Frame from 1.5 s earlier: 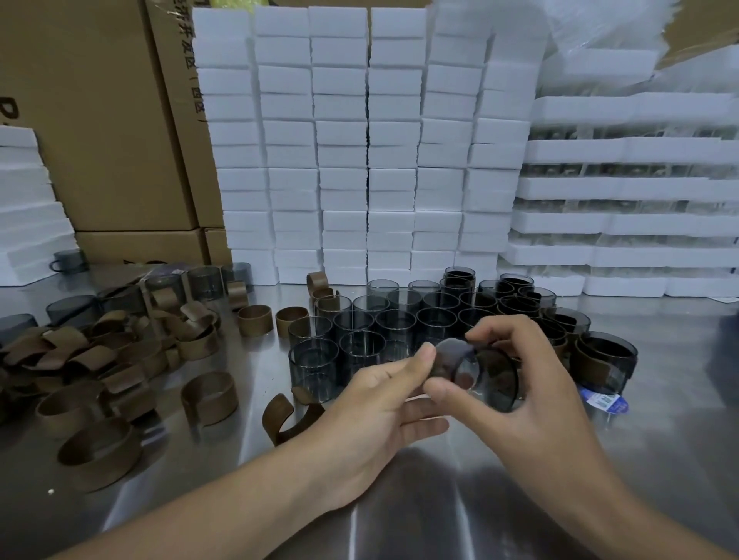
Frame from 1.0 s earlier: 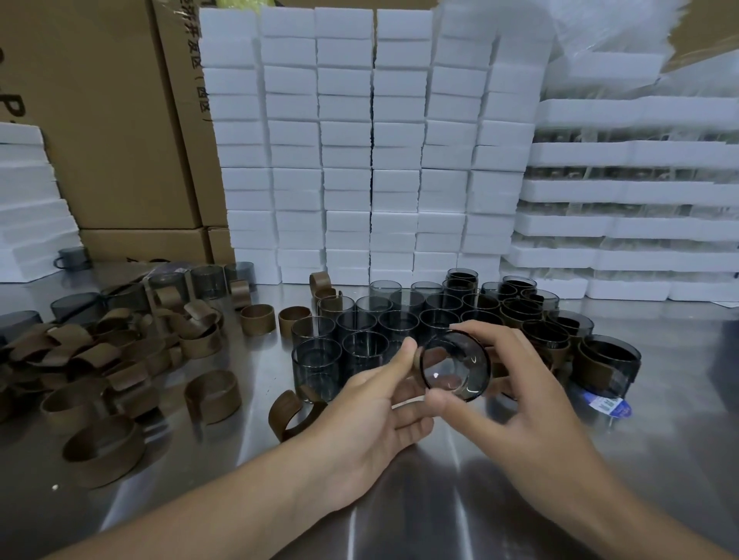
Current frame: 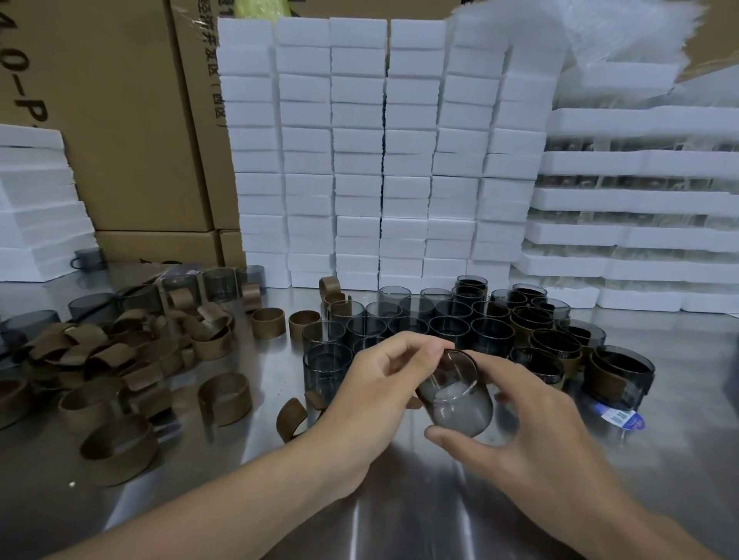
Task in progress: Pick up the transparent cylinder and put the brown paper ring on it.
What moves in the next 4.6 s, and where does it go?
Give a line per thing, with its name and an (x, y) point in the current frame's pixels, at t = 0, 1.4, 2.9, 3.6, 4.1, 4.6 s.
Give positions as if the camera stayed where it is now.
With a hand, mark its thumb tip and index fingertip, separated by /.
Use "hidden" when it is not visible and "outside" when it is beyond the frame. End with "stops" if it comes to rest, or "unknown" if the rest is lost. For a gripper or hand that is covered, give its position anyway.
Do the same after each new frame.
smoky transparent cylinder: (455, 394) (484, 370) (485, 398) (506, 374) (506, 369) (490, 398)
brown paper ring: (298, 417) (426, 403) (462, 433) (467, 372) (465, 368) (463, 405)
left hand: (433, 342)/(453, 349) (441, 410)/(440, 402) (468, 449)/(459, 398) (450, 398)/(458, 348) (445, 354)/(454, 335) (448, 341)/(470, 375)
right hand: (429, 444)/(441, 358) (463, 400)/(478, 338) (480, 426)/(470, 369) (458, 406)/(491, 345) (436, 403)/(494, 341) (443, 418)/(475, 361)

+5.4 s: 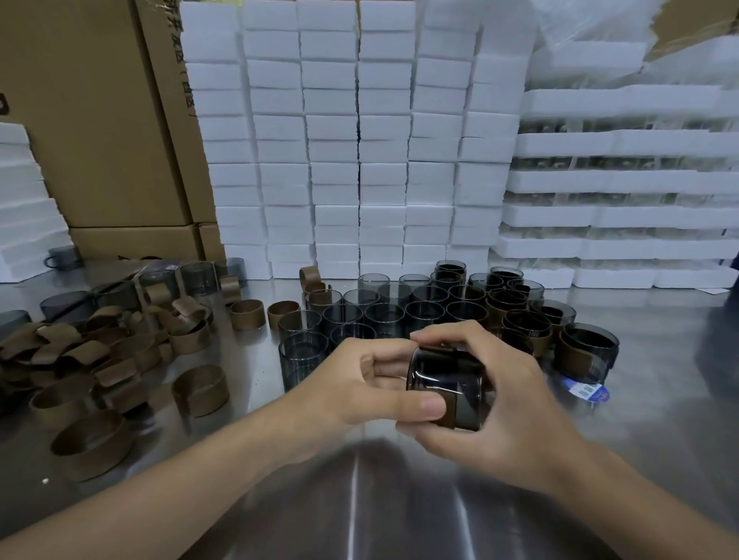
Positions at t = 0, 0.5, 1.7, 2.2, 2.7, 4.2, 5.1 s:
smoky transparent cylinder: (447, 387) (451, 400) hidden hidden hidden (403, 272) (403, 272)
brown paper ring: (445, 403) (449, 420) hidden hidden hidden (403, 278) (403, 278)
left hand: (437, 397)/(451, 360) (455, 428)/(460, 382) unknown
right hand: (404, 420)/(417, 334) (418, 437)/(448, 349) unknown

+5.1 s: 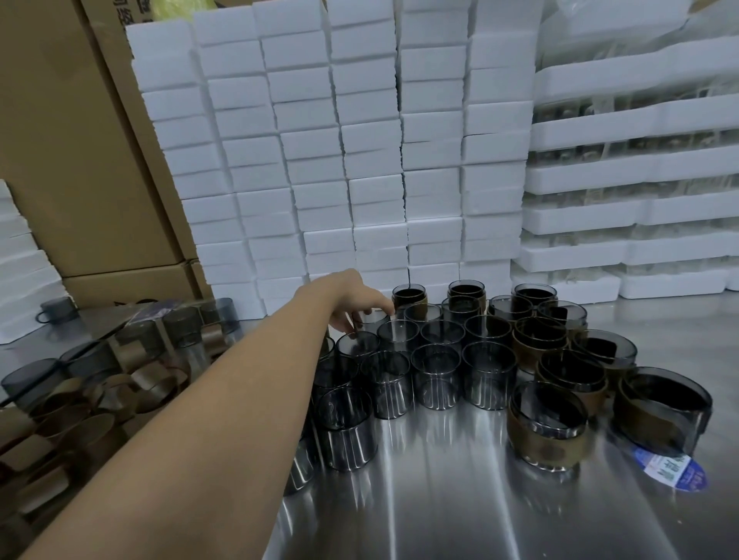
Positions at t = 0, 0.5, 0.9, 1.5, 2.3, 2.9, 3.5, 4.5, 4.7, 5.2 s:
smoky transparent cylinder: hidden hidden hidden (402, 437) (443, 449) (448, 450) (405, 431) (425, 432) (400, 430) (399, 423)

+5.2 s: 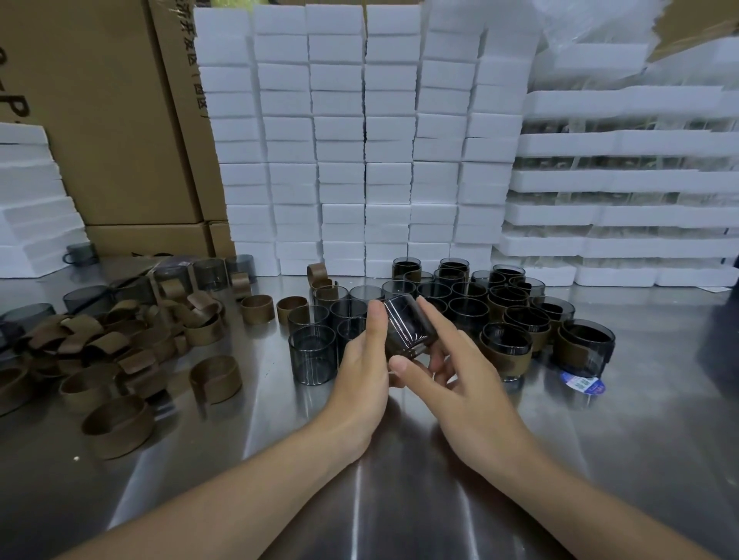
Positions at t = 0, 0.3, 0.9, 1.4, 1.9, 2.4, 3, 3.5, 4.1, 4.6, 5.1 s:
smoky transparent cylinder: (408, 324) (411, 325) (417, 318) (416, 325) (420, 323) (426, 316) (417, 321) (439, 343) (449, 345) (444, 337) (434, 322)
brown paper ring: (256, 308) (256, 308) (256, 308) (256, 308) (256, 308) (256, 308) (256, 308) (256, 308) (254, 306) (296, 262) (364, 327)
left hand: (377, 303)/(426, 335) (378, 303)/(427, 334) (403, 305)/(430, 328) (422, 319)/(426, 331) (419, 316)/(431, 321) (415, 314)/(417, 302) (412, 315)/(407, 279) (452, 368)/(437, 289) (254, 298)/(263, 287) (290, 249)/(298, 265) (355, 289)/(376, 302)
right hand: (401, 365)/(418, 295) (402, 363)/(423, 288) (436, 319)/(399, 351) (418, 339)/(414, 288) (426, 324)/(414, 302) (448, 319)/(418, 344) (434, 329)/(404, 332) (441, 302)/(423, 315) (464, 318)/(433, 328) (455, 304)/(434, 324) (399, 367)/(429, 289)

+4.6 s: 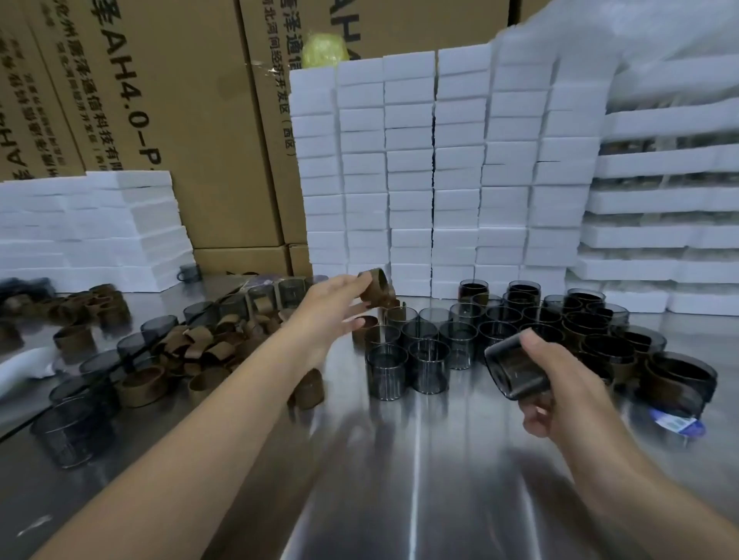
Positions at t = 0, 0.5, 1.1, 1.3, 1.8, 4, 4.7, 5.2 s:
smoky transparent cylinder: (518, 365) (509, 350) (519, 364) (519, 379) (491, 397) hidden hidden hidden
brown paper ring: (375, 288) (442, 352) (477, 377) (479, 383) (486, 416) hidden hidden hidden
left hand: (369, 275)/(375, 289) (433, 316)/(450, 328) (481, 363)/(476, 367) (465, 349)/(471, 394) (474, 348)/(493, 367) unknown
right hand: (530, 335)/(507, 351) (475, 390)/(503, 318) (458, 405)/(508, 333) (453, 417)/(500, 351) (450, 419)/(474, 338) unknown

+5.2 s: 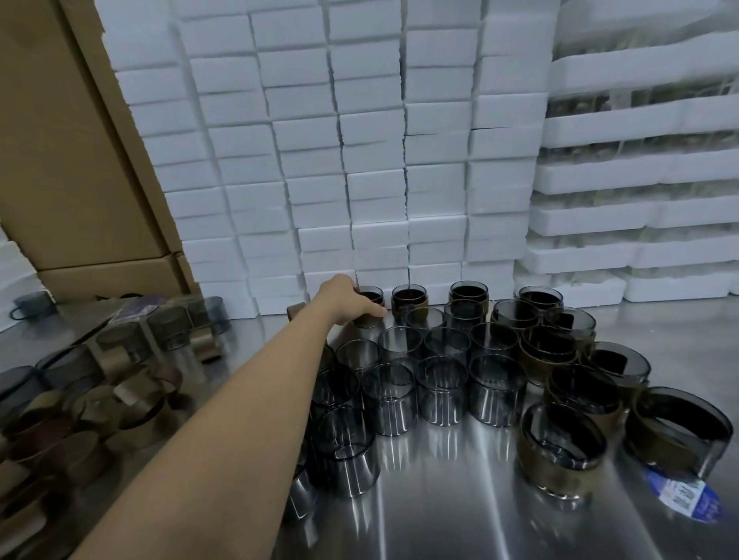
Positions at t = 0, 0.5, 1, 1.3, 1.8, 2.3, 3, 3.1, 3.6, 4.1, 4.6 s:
smoky transparent cylinder: (300, 487) (300, 487) (300, 487) (300, 487) (300, 487) (300, 487) (283, 474) (276, 447) (349, 435) (319, 434) (417, 505)

